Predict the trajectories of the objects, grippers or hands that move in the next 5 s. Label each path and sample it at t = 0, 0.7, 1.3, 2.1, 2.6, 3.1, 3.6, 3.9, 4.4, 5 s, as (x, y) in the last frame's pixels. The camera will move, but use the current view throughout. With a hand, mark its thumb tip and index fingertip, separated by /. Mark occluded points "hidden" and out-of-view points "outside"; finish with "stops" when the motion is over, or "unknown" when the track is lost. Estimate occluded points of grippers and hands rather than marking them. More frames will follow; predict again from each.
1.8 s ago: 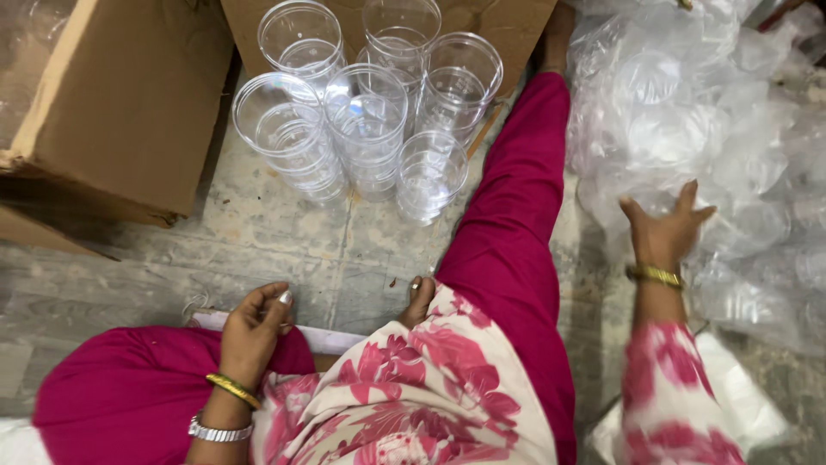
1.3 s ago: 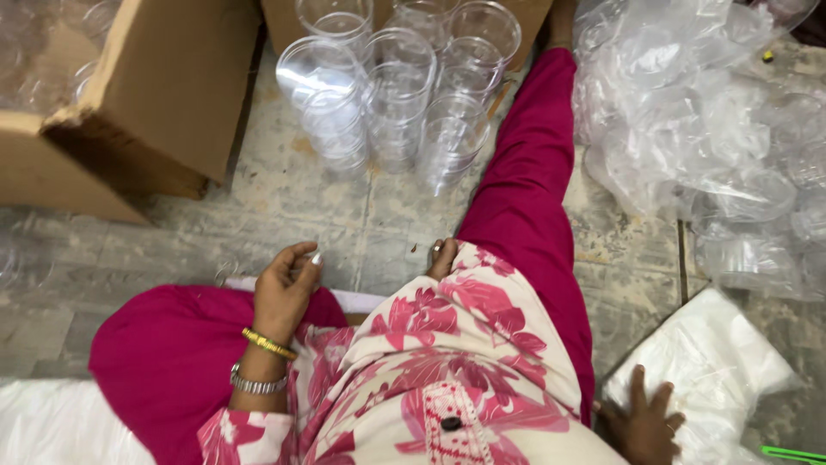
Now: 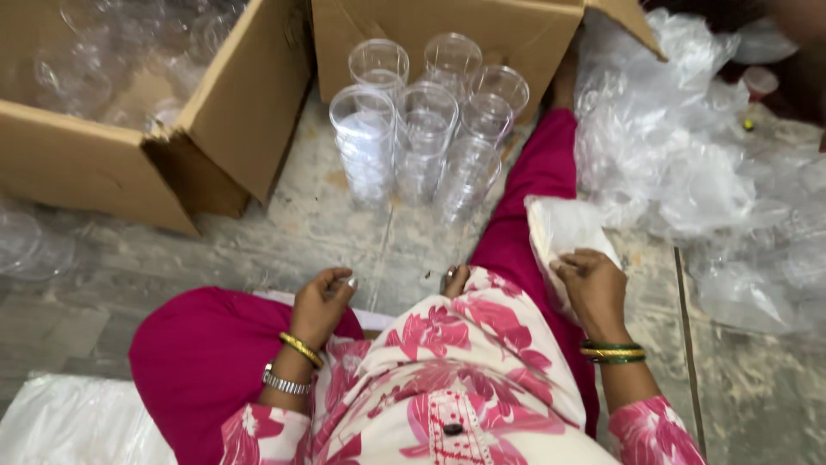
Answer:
bundle of thin white plastic bags: hidden hidden hidden (426, 316) (384, 289) (364, 302) (341, 314) (328, 284) (338, 245) (342, 274)
left hand: (352, 286)/(348, 274) (355, 289)/(351, 277) (360, 285)/(355, 273) (397, 226)/(458, 244) (365, 221)/(372, 192) (373, 267)/(368, 210) (353, 310)/(359, 256) (320, 277)/(311, 223) (322, 248)/(320, 213) (340, 278)/(341, 246)
right hand: (556, 266)/(566, 258) (573, 271)/(578, 268) (589, 275)/(594, 273) (467, 391)/(461, 380) (440, 221)/(450, 164) (423, 168)/(424, 171) (392, 121)/(394, 122) (391, 201)/(370, 205) (395, 184)/(392, 181) (345, 263)/(345, 208)

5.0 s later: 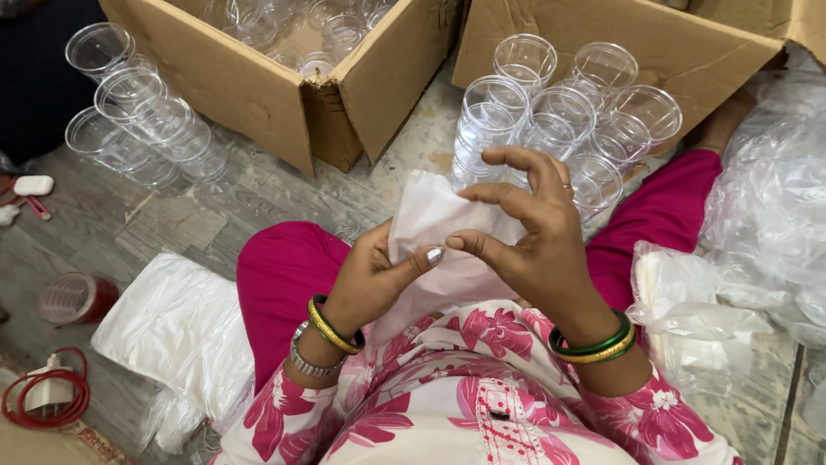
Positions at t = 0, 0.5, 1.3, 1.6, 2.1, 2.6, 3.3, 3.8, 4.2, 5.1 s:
bundle of thin white plastic bags: (439, 252) (426, 248) (423, 276) (434, 241) (411, 228) (409, 246) (412, 232) (470, 261) (566, 212) (463, 255)
left hand: (433, 255)/(440, 225) (424, 251)/(431, 225) (409, 237)/(422, 232) (331, 187)/(351, 182) (365, 201)/(393, 196) (359, 193)/(393, 184) (394, 204)/(400, 183) (453, 261)/(479, 220) (455, 267)/(460, 255) (450, 177)/(458, 168)
right hand: (448, 242)/(465, 192) (452, 248)/(447, 238) (465, 258)/(452, 237) (565, 168)/(560, 152) (464, 274)/(424, 226) (485, 251)/(473, 222) (457, 351)/(416, 309) (488, 241)/(473, 207) (593, 137)/(594, 129) (467, 374)/(434, 349)

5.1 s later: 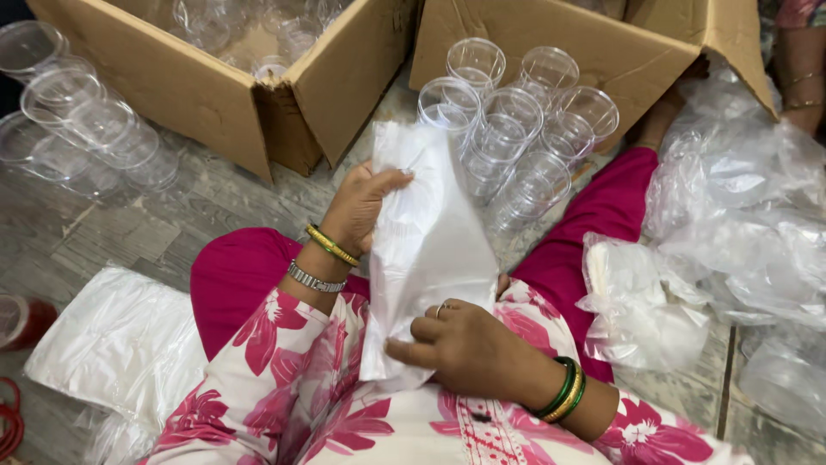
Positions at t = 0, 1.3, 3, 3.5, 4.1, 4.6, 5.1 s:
bundle of thin white plastic bags: (423, 252) (420, 174) (462, 240) (441, 250) (425, 237) (462, 292) (409, 250)
left hand: (409, 177)/(416, 167) (409, 169)/(411, 131) (448, 191)/(436, 164) (438, 199)/(429, 193) (434, 222)/(441, 224) (461, 225)/(478, 223) (415, 170)/(425, 189)
right hand: (432, 368)/(398, 345) (456, 198)/(504, 159) outside (496, 218)/(461, 203) (454, 237)/(446, 229) (492, 188)/(504, 173) (408, 299)/(404, 278)

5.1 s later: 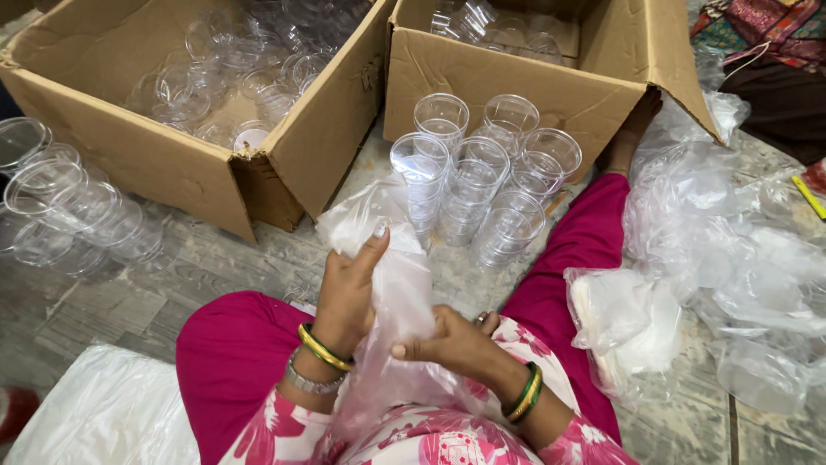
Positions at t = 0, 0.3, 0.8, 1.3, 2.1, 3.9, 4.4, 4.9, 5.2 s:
bundle of thin white plastic bags: (394, 304) (397, 311) (404, 342) (433, 349) (476, 348) (441, 338) (405, 315) (414, 333) (418, 340)
short stack of clear plastic cups: (508, 229) (508, 229) (508, 229) (508, 229) (508, 229) (508, 229) (501, 236) (427, 274) (416, 273)
single clear plastic bag: hidden hidden (431, 279) (399, 309) (518, 238) (741, 229) hidden hidden hidden
left hand: (390, 227)/(403, 243) (409, 254)/(401, 220) (410, 253)/(405, 243) (439, 250)/(444, 241) (485, 242)/(484, 233) (429, 260)/(439, 262) (393, 249)/(401, 234) (400, 262)/(395, 250) (397, 261)/(397, 255)
right hand: (397, 353)/(393, 329) (406, 358)/(406, 325) (460, 268)/(453, 261) (501, 268)/(480, 287) (544, 214)/(551, 208) outside/(816, 199) (508, 234)/(513, 240) (430, 272)/(452, 248) (425, 275)/(422, 269)

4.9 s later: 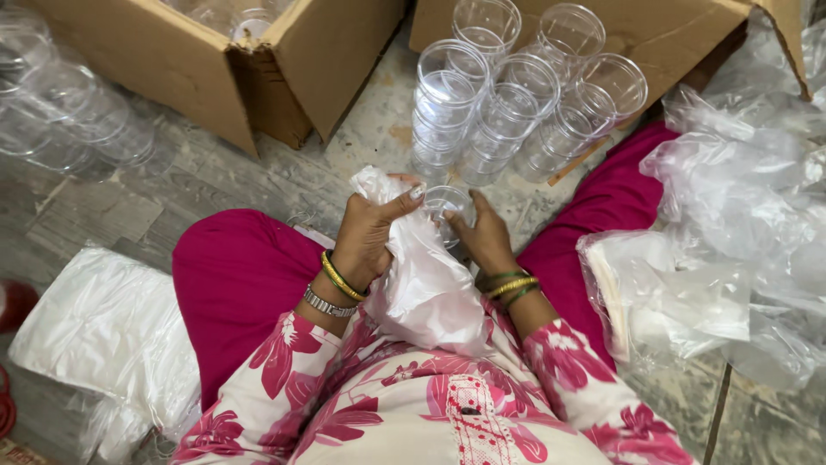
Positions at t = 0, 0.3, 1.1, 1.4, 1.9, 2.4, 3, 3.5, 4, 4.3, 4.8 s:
bundle of thin white plastic bags: (423, 274) (426, 282) (425, 289) (428, 303) (422, 289) (409, 295) (427, 285) (430, 293) (428, 300) (427, 295) (422, 297)
single clear plastic bag: hidden hidden (437, 240) (452, 231) (436, 233) (488, 301) (774, 190) hidden hidden hidden hidden
single clear plastic bag: hidden hidden hidden hidden hidden hidden hidden hidden (442, 242) (438, 238) (453, 223)
left hand: (416, 196)/(412, 182) (413, 195)/(414, 188) (399, 196)/(413, 205) (414, 219)/(421, 220) (403, 206)/(415, 202) (431, 219)/(435, 228) (416, 208)/(431, 205) (437, 221)/(436, 221) (414, 223)/(407, 213) (406, 204)/(408, 208) (401, 213)/(406, 210)
right hand: (444, 210)/(470, 187) (442, 214)/(439, 207) (473, 200)/(464, 219) (489, 205)/(497, 196) (477, 216)/(467, 205) (480, 248)/(465, 243) outside (441, 243)/(443, 215) (462, 216)/(460, 207) (468, 212)/(463, 220) (500, 193)/(507, 184)

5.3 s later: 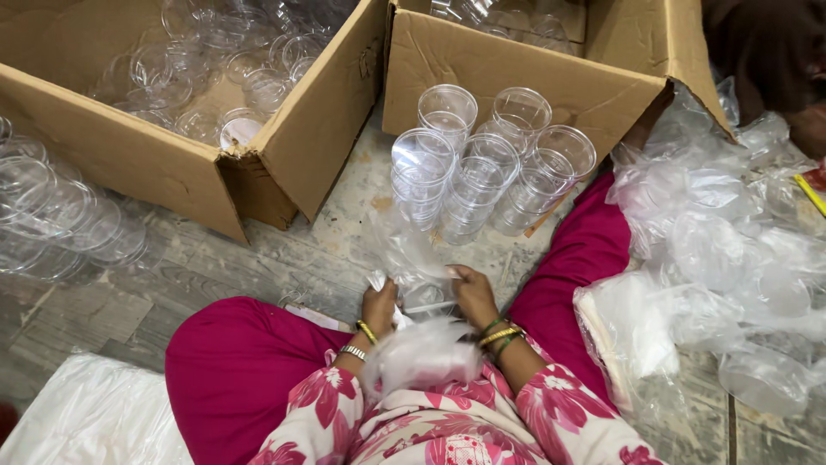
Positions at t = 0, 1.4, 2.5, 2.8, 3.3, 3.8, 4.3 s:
bundle of thin white plastic bags: (419, 355) (374, 296) (347, 334) (380, 389) (416, 362) (436, 366) (429, 405)
single clear plastic bag: (407, 252) hidden (404, 265) (439, 357) (412, 233) (469, 312) (428, 377)
left hand: (392, 270)/(397, 277) (373, 252)/(372, 257) (307, 244)/(325, 235) (390, 279)/(406, 262) (408, 248)/(415, 218) (458, 282)/(456, 267) (437, 306)/(434, 312)
right hand: (446, 275)/(439, 266) (334, 18)/outside (438, 256)/(427, 247) (464, 287)/(454, 278) (509, 275)/(495, 274) (496, 287)/(499, 271) (474, 307)/(473, 321)

